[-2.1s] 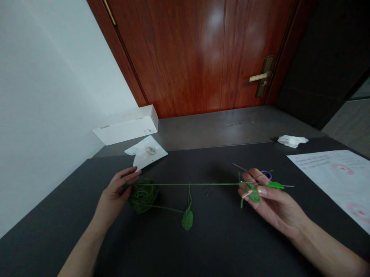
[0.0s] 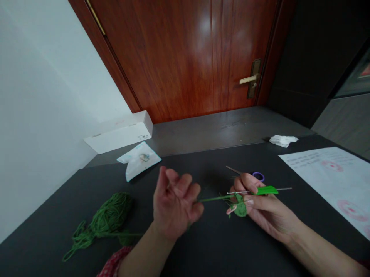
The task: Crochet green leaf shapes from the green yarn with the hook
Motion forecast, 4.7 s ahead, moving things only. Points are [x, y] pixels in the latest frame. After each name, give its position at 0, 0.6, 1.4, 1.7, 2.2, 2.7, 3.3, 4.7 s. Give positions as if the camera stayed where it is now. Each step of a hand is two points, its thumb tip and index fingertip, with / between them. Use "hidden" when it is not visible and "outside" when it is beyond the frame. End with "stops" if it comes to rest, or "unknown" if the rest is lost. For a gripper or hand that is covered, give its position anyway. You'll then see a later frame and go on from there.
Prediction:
green-handled crochet hook: [264, 190] [252, 195] [253, 216] [247, 218] [232, 250] [237, 249] [234, 199] [249, 198]
green crochet piece with stitch marker: [240, 207] [223, 207] [213, 204] [211, 207] [211, 206] [216, 210] [221, 213] [223, 219]
left hand: [164, 169]/[204, 178] [207, 204]/[216, 184] [217, 209]/[210, 183] [214, 205]/[209, 187] [214, 207]/[209, 187] [220, 213]/[210, 185] [220, 215]/[216, 189] [226, 224]/[223, 211]
right hand: [247, 200]/[258, 196] [230, 201]/[242, 199] [222, 208]/[235, 213] [221, 211]/[228, 213] [217, 224]/[216, 228] [218, 225]/[217, 229] [232, 183]/[233, 203] [240, 182]/[243, 212]

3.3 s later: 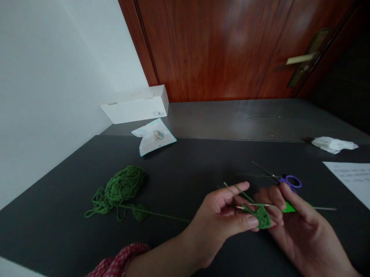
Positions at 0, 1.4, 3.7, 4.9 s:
green-handled crochet hook: [288, 207] [322, 215] [345, 265] [347, 255]
green crochet piece with stitch marker: [262, 219] [269, 228] [255, 218] [258, 222]
left hand: [267, 224]/[251, 185] [276, 238]/[267, 218] [261, 227]/[251, 190] [267, 228]/[257, 200]
right hand: [285, 186]/[285, 212] [300, 187]/[309, 231] [313, 230]/[297, 252] [307, 220]/[299, 251]

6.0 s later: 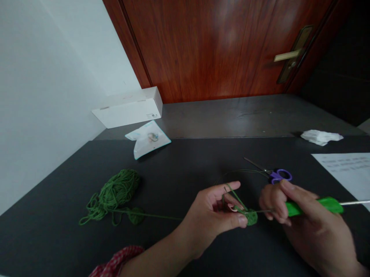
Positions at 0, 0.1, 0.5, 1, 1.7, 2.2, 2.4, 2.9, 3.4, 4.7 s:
green-handled crochet hook: [306, 208] [297, 202] [288, 200] [287, 199] [305, 231] [295, 229] [292, 225] [293, 225] [293, 226] [300, 222]
green crochet piece with stitch marker: [250, 218] [251, 216] [251, 213] [251, 214] [248, 210] [244, 204] [243, 202] [242, 203] [242, 203] [244, 207]
left hand: [258, 224]/[242, 185] [258, 223]/[242, 184] [259, 223]/[241, 183] [258, 223]/[248, 194] [257, 220]/[238, 180] [254, 217]/[230, 173] [250, 214]/[228, 171] stops
right hand: [285, 184]/[284, 223] [288, 181]/[280, 212] [279, 177]/[280, 208] [273, 179]/[277, 207] [280, 209]/[265, 223] [248, 211]/[261, 216] [245, 210]/[259, 215] [245, 208]/[260, 216] [246, 209]/[261, 218] [263, 204]/[261, 206]

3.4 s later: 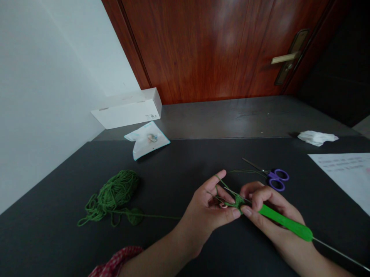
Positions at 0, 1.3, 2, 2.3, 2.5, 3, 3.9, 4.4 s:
green-handled crochet hook: [287, 223] [293, 219] stops
right hand: [243, 208]/[257, 216] [259, 203]/[257, 204] stops

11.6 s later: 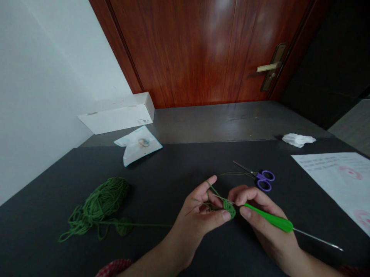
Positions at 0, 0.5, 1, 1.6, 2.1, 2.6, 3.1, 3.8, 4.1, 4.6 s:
green-handled crochet hook: [273, 220] [272, 228] [274, 237] [261, 207] [267, 202] [286, 208] [270, 201] [271, 202] [279, 205] [290, 215]
green crochet piece with stitch marker: [230, 209] [227, 211] [230, 215] [236, 219] [239, 226] [238, 225] [239, 229] [239, 229] [237, 224] [233, 220]
left hand: [234, 213]/[217, 178] [232, 212]/[212, 178] [234, 218]/[213, 178] [238, 225]/[226, 187] [241, 227]/[230, 190] [239, 228]/[230, 190] [240, 231]/[232, 192] [240, 229]/[232, 191] [237, 224]/[229, 190] [234, 221]/[225, 187]
right hand: [242, 208]/[240, 208] [242, 207]/[234, 225] [243, 214]/[242, 235] [251, 189]/[250, 213] [253, 180]/[265, 218] [267, 186]/[272, 226] [257, 181]/[273, 219] [256, 181]/[273, 220] [263, 184]/[273, 224] [272, 191]/[268, 229]

